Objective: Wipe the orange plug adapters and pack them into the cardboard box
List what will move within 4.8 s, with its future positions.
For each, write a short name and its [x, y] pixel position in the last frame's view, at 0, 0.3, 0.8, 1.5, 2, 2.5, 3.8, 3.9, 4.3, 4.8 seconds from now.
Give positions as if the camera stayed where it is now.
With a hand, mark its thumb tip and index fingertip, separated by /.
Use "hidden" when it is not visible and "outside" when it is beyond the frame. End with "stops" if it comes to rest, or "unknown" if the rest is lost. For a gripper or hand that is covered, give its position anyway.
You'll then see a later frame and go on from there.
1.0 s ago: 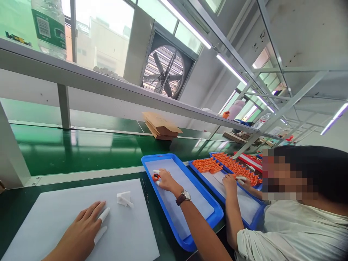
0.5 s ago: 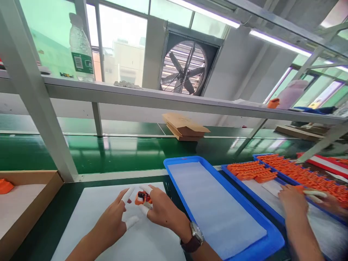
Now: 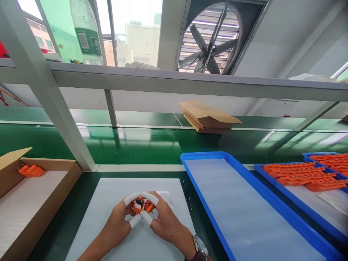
left hand: [141, 215]/[142, 195] [143, 211]/[141, 205] [135, 206]/[142, 195] [137, 205]/[140, 198] [138, 213]/[142, 199] [138, 218]/[139, 209] stops
right hand: [145, 213]/[139, 195] [148, 209]/[145, 193] [146, 204]/[144, 201] [143, 209]/[141, 198] [146, 208]/[140, 200] [146, 212]/[139, 205] [148, 213]/[140, 205] [148, 213]/[140, 205] stops

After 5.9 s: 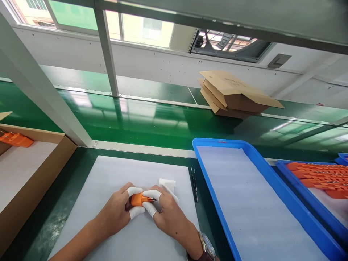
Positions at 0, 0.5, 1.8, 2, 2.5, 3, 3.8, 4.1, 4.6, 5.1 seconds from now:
orange plug adapter: [140, 199] [139, 203] [138, 193] [139, 195] [140, 189] [138, 196] [140, 190] [144, 193] [143, 202] [140, 197]
left hand: [143, 206]/[144, 196] [142, 211]/[147, 200] [144, 210]/[147, 191] [143, 209]/[145, 187] [141, 202]/[139, 183] [135, 202]/[143, 192] [139, 197]/[142, 182] [140, 200]/[145, 182] [145, 216]/[150, 185] [143, 209]/[143, 180]
right hand: [148, 203]/[141, 198] [150, 202]/[147, 187] [152, 206]/[147, 200] [144, 211]/[140, 204] [148, 204]/[144, 200] [135, 212]/[137, 200] [147, 206]/[142, 194] [155, 197]/[150, 185] [159, 207]/[144, 189] [157, 201]/[148, 200]

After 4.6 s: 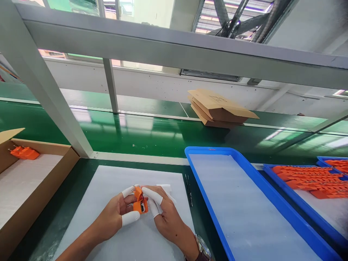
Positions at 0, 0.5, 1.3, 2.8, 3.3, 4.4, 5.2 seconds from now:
small white wiping cloth: [166, 189] [166, 189] [166, 189] [155, 203] [160, 194] stops
left hand: [142, 212]/[146, 187] [140, 208]/[140, 184] [141, 213]/[140, 187] [143, 215]/[142, 191] [146, 212]/[141, 184] [144, 210]/[137, 181] [144, 209]/[136, 182]
right hand: [154, 207]/[141, 189] [152, 202]/[145, 200] [152, 201]/[150, 207] [155, 205]/[147, 206] [156, 190]/[152, 189] [157, 189]/[155, 186] [159, 192]/[153, 190]

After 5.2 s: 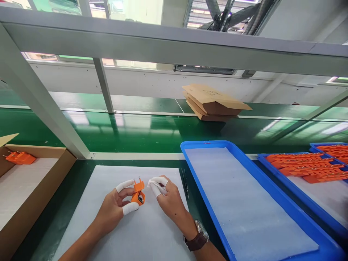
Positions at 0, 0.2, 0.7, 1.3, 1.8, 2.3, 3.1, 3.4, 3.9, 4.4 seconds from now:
small white wiping cloth: [157, 187] [156, 188] [150, 197] [158, 186] [151, 196] [153, 193] [151, 197] [149, 197] [150, 197] [157, 189]
left hand: [140, 203]/[133, 179] [138, 203]/[133, 179] [141, 206]/[135, 182] [141, 205]/[136, 183] [141, 203]/[136, 182] [142, 203]/[137, 180] [139, 204]/[135, 183] [139, 206]/[137, 186] [139, 205]/[137, 188] [140, 204]/[137, 184]
right hand: [155, 187]/[149, 185] [158, 189]/[151, 189] [149, 199]/[140, 194] [150, 185]/[151, 181] [148, 196]/[142, 195] [150, 192]/[145, 190] [152, 198]/[142, 199] [150, 197]/[141, 192] [152, 199]/[140, 190] [155, 190]/[150, 177]

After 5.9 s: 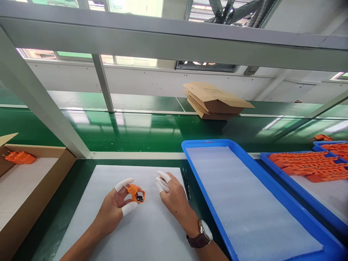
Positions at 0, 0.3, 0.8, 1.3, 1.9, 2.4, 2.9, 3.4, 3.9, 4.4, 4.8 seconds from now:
small white wiping cloth: [162, 185] [156, 190] [155, 193] [161, 185] stops
left hand: [137, 201]/[133, 179] [138, 200]/[132, 179] [140, 203]/[137, 177] [137, 200]/[136, 178] [133, 202]/[137, 187] [132, 206]/[138, 193] [133, 205]/[138, 196] [132, 206]/[136, 196] [135, 203]/[138, 194] stops
right hand: [161, 181]/[156, 171] [152, 189]/[147, 181] [149, 194]/[142, 185] [158, 183]/[155, 171] [146, 197]/[141, 186] [145, 201]/[137, 196] [145, 202]/[136, 198] [147, 205]/[135, 198] [145, 202]/[135, 197] [143, 200]/[135, 197] [143, 200]/[135, 198]

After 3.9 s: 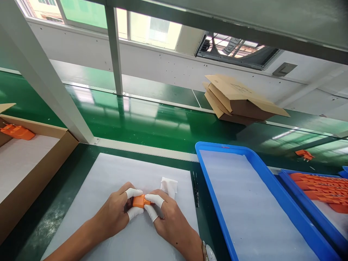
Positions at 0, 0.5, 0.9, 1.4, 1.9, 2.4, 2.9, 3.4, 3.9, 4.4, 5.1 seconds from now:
left hand: [140, 206]/[144, 196] [140, 205]/[146, 193] [141, 206]/[146, 196] [141, 207]/[145, 197] [140, 206]/[144, 193] [139, 203]/[141, 189] [140, 205]/[146, 189] [138, 208]/[139, 184] [135, 202]/[141, 183] [136, 203]/[145, 187] [140, 207]/[143, 193]
right hand: [151, 207]/[141, 201] [150, 205]/[141, 201] [149, 205]/[142, 203] [148, 207]/[141, 203] [143, 209]/[145, 189] [152, 202]/[148, 189] [148, 206]/[147, 186] [144, 211]/[146, 186] [146, 209]/[148, 188] [146, 215]/[146, 191] [149, 213]/[145, 192]

